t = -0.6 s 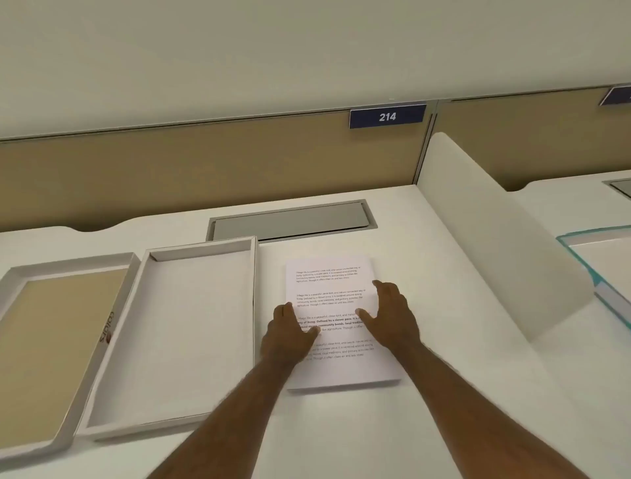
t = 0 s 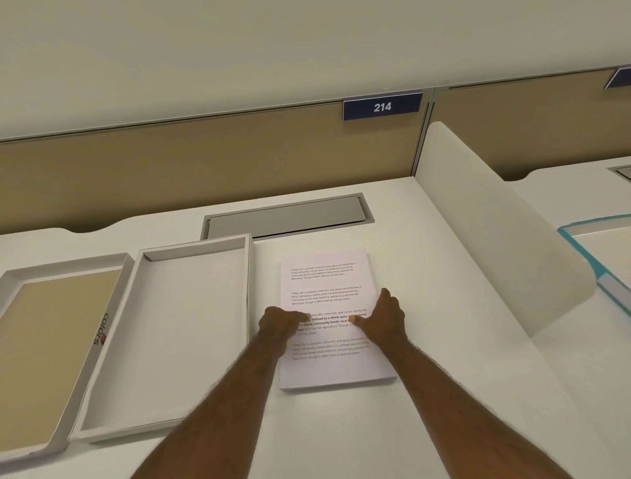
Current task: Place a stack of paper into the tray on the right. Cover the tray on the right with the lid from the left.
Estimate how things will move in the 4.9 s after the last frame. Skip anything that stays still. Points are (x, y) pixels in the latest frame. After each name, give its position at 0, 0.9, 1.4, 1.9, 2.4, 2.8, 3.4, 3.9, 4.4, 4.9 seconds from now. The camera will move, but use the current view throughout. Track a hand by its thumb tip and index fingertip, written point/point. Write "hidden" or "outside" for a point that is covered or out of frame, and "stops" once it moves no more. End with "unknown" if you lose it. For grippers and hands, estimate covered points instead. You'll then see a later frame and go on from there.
stack of printed white paper: (330, 315) (332, 313) (335, 303) (328, 285) (325, 293) (330, 285) (238, 300) (180, 322) (184, 323) (180, 327)
left hand: (311, 319)/(292, 323) (306, 316)/(293, 312) (307, 318)/(298, 306) (299, 280)/(278, 264) (292, 265)/(266, 248) (288, 291)/(276, 277) (199, 297)/(192, 290) (146, 320)/(139, 317) (151, 325)/(143, 320) (151, 339)/(138, 315)
right hand: (349, 317)/(383, 295) (349, 317)/(372, 305) (354, 300)/(360, 295) (352, 277)/(371, 260) (353, 263)/(380, 242) (362, 294)/(378, 279) (270, 289)/(282, 281) (208, 313)/(228, 303) (209, 315)/(228, 307) (198, 323)/(227, 297)

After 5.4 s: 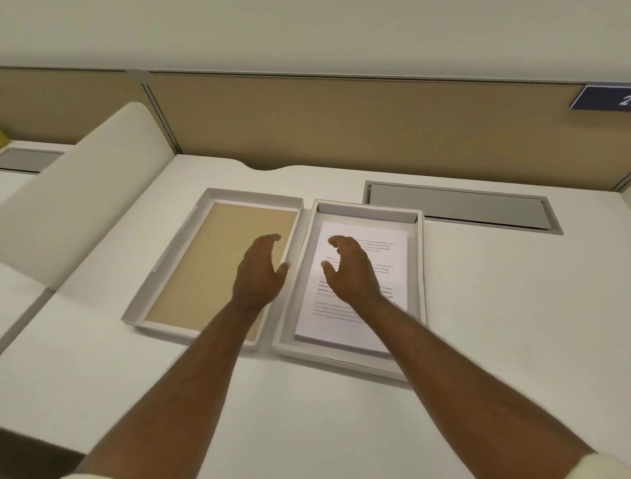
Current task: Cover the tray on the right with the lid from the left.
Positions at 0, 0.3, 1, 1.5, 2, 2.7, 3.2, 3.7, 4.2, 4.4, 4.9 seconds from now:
green and white box lid with brown inside: (223, 265) (223, 265) (228, 266) (246, 185) (274, 151) (353, 103) (336, 144) (356, 218) (361, 255) (359, 262) (358, 275)
left hand: (286, 264)/(276, 237) (220, 276)/(216, 252) (144, 282)/(152, 273) (162, 223)/(173, 209) (247, 197)/(239, 177) (376, 219)/(353, 166) (270, 168)/(269, 168) (295, 218)/(294, 211) (302, 244)/(294, 238) (302, 249)/(295, 240) (297, 266)/(295, 250)
right hand: (325, 261)/(330, 238) (275, 276)/(286, 249) (270, 285)/(273, 267) (312, 223)/(311, 193) (269, 166)/(284, 156) (333, 138)/(366, 117) (417, 185)/(412, 147) (437, 214)/(428, 234) (430, 242)/(435, 243) (426, 249)/(431, 249) (421, 270)/(432, 258)

